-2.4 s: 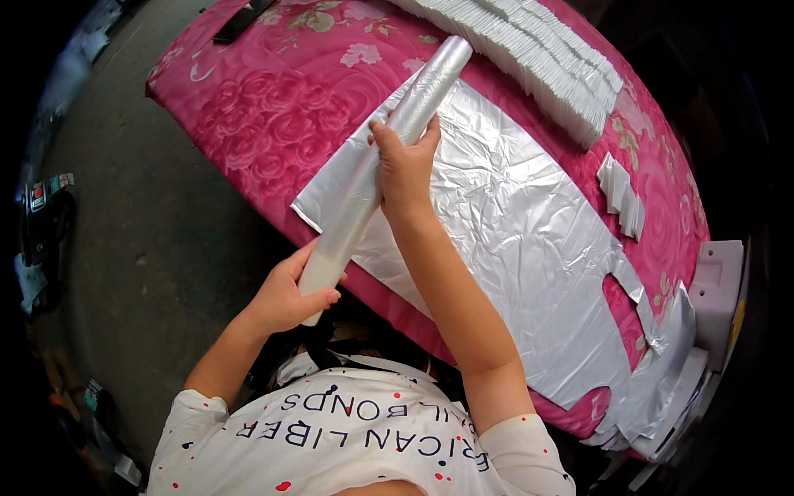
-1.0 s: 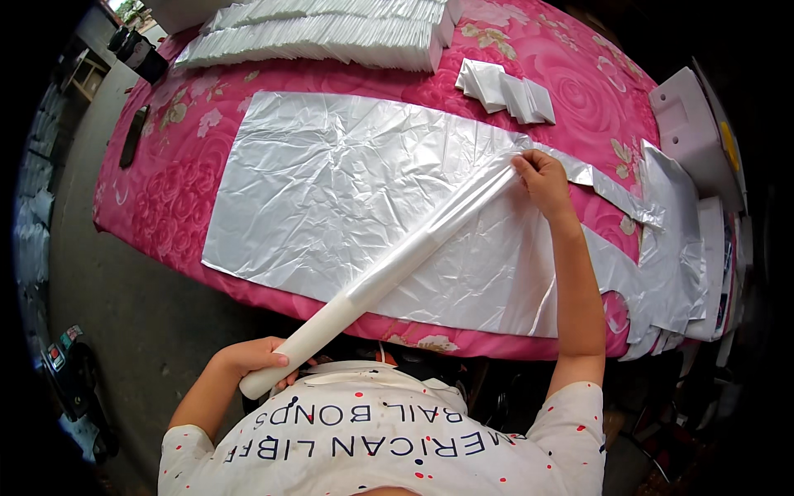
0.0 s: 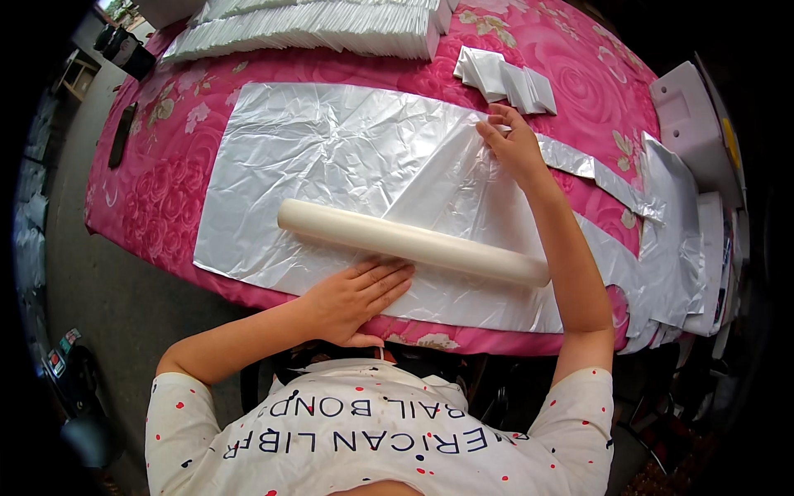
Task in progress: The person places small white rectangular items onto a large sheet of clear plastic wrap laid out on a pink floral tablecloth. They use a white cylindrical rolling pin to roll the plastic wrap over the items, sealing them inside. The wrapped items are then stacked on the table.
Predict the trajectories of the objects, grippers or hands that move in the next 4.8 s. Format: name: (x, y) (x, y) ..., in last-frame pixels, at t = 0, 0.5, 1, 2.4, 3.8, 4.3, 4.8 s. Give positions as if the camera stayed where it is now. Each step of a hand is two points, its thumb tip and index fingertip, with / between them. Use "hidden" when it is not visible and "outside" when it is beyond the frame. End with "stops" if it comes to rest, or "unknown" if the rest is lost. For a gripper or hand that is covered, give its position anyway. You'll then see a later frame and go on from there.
white cylindrical rolling pin: (414, 243) (491, 196) (435, 249) (447, 139) stops
thin translucent plastic apron: (428, 205) (413, 224) (411, 215) (414, 202) (410, 216) (416, 215) (428, 275)
left hand: (388, 343)/(407, 280) (417, 359)/(427, 301) (390, 334)/(415, 305) (403, 274)/(403, 213) (395, 243)/(383, 199) (419, 245)/(410, 177) (412, 317)/(416, 238)
right hand: (477, 125)/(488, 112) (506, 224)/(510, 186) (461, 268)/(447, 231) (425, 220)/(430, 238) (425, 228)/(431, 237) (421, 223)/(431, 235) (443, 271)/(451, 245)

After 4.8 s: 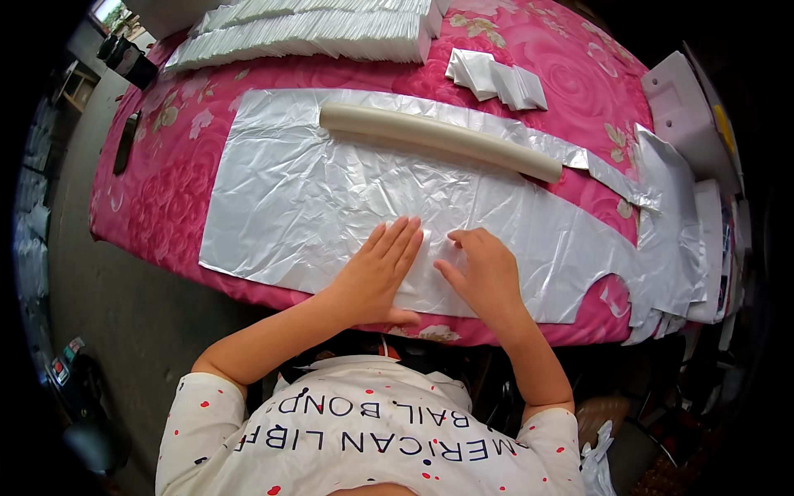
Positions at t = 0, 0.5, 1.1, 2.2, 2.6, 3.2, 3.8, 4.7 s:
white cylindrical rolling pin: (444, 136) (444, 136) (444, 136) (480, 229) (506, 222) (490, 229) (482, 233) (482, 232)
thin translucent plastic apron: (427, 267) (407, 299) (536, 90) stops
thin translucent plastic apron: (378, 198) (378, 198) (378, 198) (443, 211) (454, 206) (417, 207) (409, 202) (426, 198)
left hand: (413, 312)/(415, 234) (383, 327)/(397, 267) (367, 289)/(369, 239) (479, 309)/(502, 269) (476, 265)/(474, 264) (305, 179)/(335, 151) (460, 254)/(469, 208) (457, 253)/(468, 208)
right hand: (443, 264)/(450, 239) (419, 294)/(414, 278) (535, 119)/(546, 96) (636, 285)/(641, 284) (438, 330)/(442, 303) (457, 346)/(473, 347) (477, 308)/(484, 317) (664, 125)/(653, 99)

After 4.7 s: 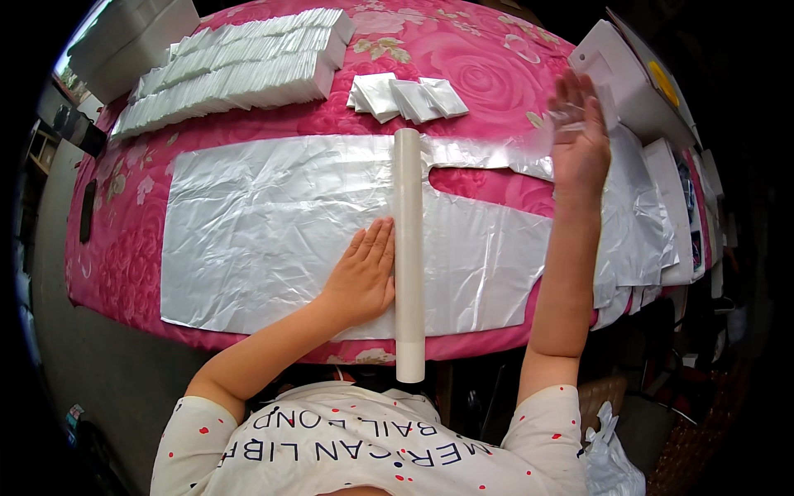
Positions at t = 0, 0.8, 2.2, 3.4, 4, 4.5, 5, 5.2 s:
white cylindrical rolling pin: (409, 252) (427, 255) (182, 254) (290, 297) (294, 323) (300, 351) (331, 293) (337, 270)
thin translucent plastic apron: (341, 229) (293, 229) (179, 218) (301, 269) (298, 296) (408, 231) (359, 245) (358, 233)
left hand: (388, 276)/(391, 230) (405, 244)/(396, 190) (201, 333)/(148, 312) (256, 368)/(282, 363) (265, 387)/(278, 374) (238, 416)/(257, 407) (298, 313)/(304, 276) (328, 351)/(347, 309)
right hand: (583, 100)/(567, 75) (434, 279)/(434, 238) (159, 244)/(153, 209) (336, 165)/(348, 154) (335, 214)/(342, 224) (474, 149)/(472, 154) (402, 154)/(403, 159) (389, 154)/(393, 159)

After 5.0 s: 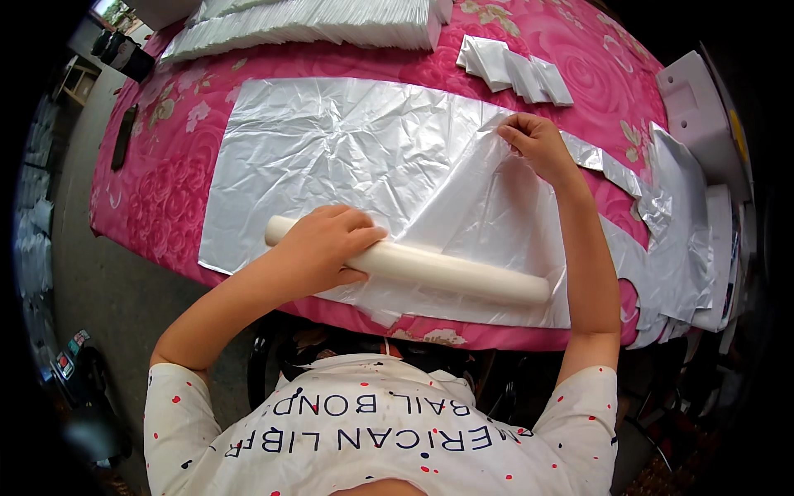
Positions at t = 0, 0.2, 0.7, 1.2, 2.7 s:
white cylindrical rolling pin: (409, 263) (422, 239) (422, 239) (477, 128) (472, 132)
left hand: (369, 279)/(384, 240) (393, 324)/(423, 283) (402, 349)/(437, 309) (405, 341)/(440, 317) (424, 279)/(428, 224)
right hand: (503, 129)/(501, 134) (489, 125)/(490, 131) (455, 241)/(460, 195) (498, 159)/(493, 121) (449, 236)/(460, 216)

